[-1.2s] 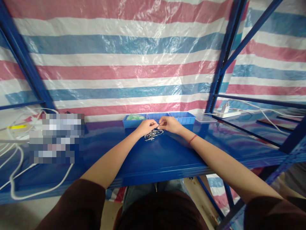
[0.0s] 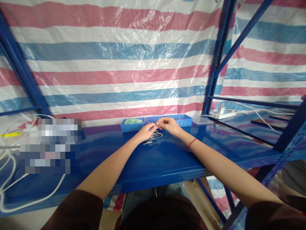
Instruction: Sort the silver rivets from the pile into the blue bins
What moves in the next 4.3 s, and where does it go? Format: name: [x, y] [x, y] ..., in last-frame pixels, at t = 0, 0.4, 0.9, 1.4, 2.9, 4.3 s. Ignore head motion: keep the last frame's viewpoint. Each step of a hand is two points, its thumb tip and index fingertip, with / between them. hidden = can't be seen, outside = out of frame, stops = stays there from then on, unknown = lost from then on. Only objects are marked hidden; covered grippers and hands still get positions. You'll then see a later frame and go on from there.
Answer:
silver rivet: [157, 123] [156, 123] [172, 117] hidden hidden hidden
left hand: [157, 127]/[158, 129] [157, 126]/[156, 127] [155, 129]/[155, 127] [156, 134]/[157, 136] [158, 124]/[158, 122] [158, 134]/[158, 132]
right hand: [156, 124]/[157, 125] [158, 124]/[157, 125] [172, 117]/[171, 123] [159, 137]/[160, 135] [158, 126]/[159, 126] [164, 132]/[163, 133]

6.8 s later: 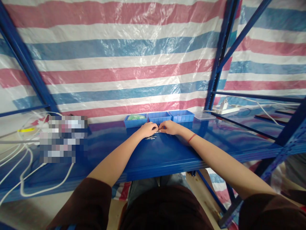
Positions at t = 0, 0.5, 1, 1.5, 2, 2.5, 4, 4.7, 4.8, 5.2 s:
silver rivet: hidden [159, 124] [159, 120] [159, 118] [166, 112] hidden hidden hidden hidden hidden
left hand: [158, 130]/[158, 131] [160, 127]/[160, 127] [159, 121]/[159, 121] [159, 119]/[159, 119] [156, 121]/[156, 118] [153, 125]/[157, 123] [158, 121]/[159, 122] [160, 121]/[159, 122] [159, 121]/[158, 121] [158, 122]/[158, 119]
right hand: [160, 131]/[159, 131] [162, 125]/[160, 126] [159, 122]/[159, 122] [160, 121]/[160, 122] [166, 113]/[166, 115] [159, 123]/[161, 125] [161, 120]/[160, 119] [159, 119]/[158, 119] [160, 119]/[158, 119] [162, 119]/[163, 122]

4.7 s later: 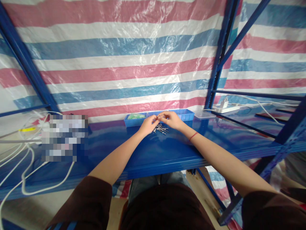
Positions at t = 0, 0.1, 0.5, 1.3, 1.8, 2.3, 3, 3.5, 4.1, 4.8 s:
silver rivet: hidden hidden hidden hidden hidden [161, 123] [161, 119] [160, 119] [169, 112] hidden
left hand: [160, 120]/[159, 121] [159, 120]/[158, 120] [158, 121]/[158, 118] [163, 132]/[163, 132] [163, 131]/[162, 133] [161, 125]/[161, 125] [160, 122]/[161, 121] [162, 122]/[162, 122] [163, 125]/[162, 122] [162, 128]/[163, 129]
right hand: [159, 118]/[158, 118] [160, 118]/[158, 118] [162, 117]/[163, 121] [166, 119]/[167, 122] [164, 124]/[164, 126] [163, 125]/[161, 125] [161, 120]/[162, 121] [160, 120]/[161, 120] [168, 112]/[170, 117] [166, 119]/[165, 122]

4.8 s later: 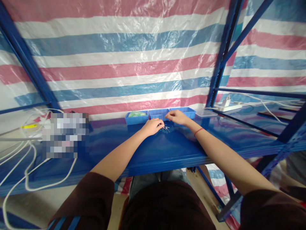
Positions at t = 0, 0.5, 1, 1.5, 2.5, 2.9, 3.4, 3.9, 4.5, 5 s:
silver rivet: hidden hidden hidden hidden hidden hidden [162, 118] [162, 117] [163, 116] [171, 106]
left hand: [163, 126]/[164, 127] [161, 116]/[160, 118] [161, 116]/[161, 115] [160, 115]/[160, 115] [164, 129]/[165, 130] [161, 123]/[163, 124] [161, 120]/[161, 118] [160, 117]/[160, 117] [160, 118]/[160, 118] [163, 123]/[163, 122]
right hand: [167, 117]/[166, 120] [162, 118]/[162, 119] [162, 120]/[162, 122] [162, 118]/[162, 119] [180, 109]/[181, 106] [165, 121]/[164, 123] [163, 120]/[163, 121] [163, 119]/[164, 120] [163, 118]/[165, 117] [173, 106]/[174, 108]

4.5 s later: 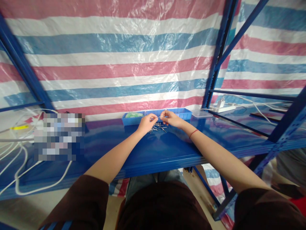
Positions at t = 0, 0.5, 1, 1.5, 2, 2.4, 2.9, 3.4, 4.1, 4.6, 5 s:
silver rivet: [160, 117] [168, 107] hidden hidden hidden hidden hidden hidden hidden hidden hidden
silver rivet: hidden hidden hidden hidden [161, 118] [159, 116] [158, 117] [158, 117] [159, 116] [158, 115] [173, 105]
left hand: [157, 119]/[157, 119] [160, 124]/[160, 123] [160, 129]/[160, 131] [158, 128]/[159, 128] [160, 125]/[160, 124] [157, 118]/[158, 118] [156, 115]/[157, 115] [157, 115]/[157, 116] [157, 116]/[158, 116] [157, 117]/[158, 116] [160, 126]/[161, 123]
right hand: [160, 118]/[162, 118] [169, 107]/[171, 109] [169, 115]/[169, 116] [163, 127]/[162, 128] [160, 116]/[162, 117] [161, 115]/[161, 116] [160, 119]/[159, 119] [158, 118]/[158, 120] [158, 118]/[160, 117] [158, 115]/[159, 115] [172, 107]/[172, 107]

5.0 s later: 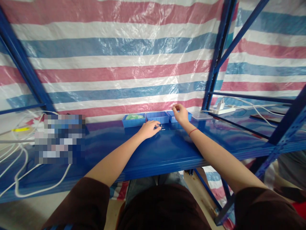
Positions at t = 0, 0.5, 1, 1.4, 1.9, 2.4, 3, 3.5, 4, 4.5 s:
silver rivet: hidden hidden hidden [160, 121] [160, 120] [162, 117] [178, 110] hidden hidden hidden
left hand: [161, 128]/[161, 125] [159, 130]/[159, 131] [159, 128]/[160, 124] [160, 122]/[160, 122] [159, 120]/[159, 120] [158, 120]/[158, 119] [155, 124]/[158, 121] [152, 122]/[155, 120] [157, 126]/[158, 126] [157, 123]/[158, 127]
right hand: [172, 109]/[172, 109] [166, 123]/[165, 124] [164, 126]/[163, 126] [160, 125]/[160, 124] [161, 125]/[160, 124] [161, 119]/[161, 118] [178, 111]/[178, 108] [156, 130]/[154, 130] [159, 126]/[157, 126] [158, 119]/[156, 119]

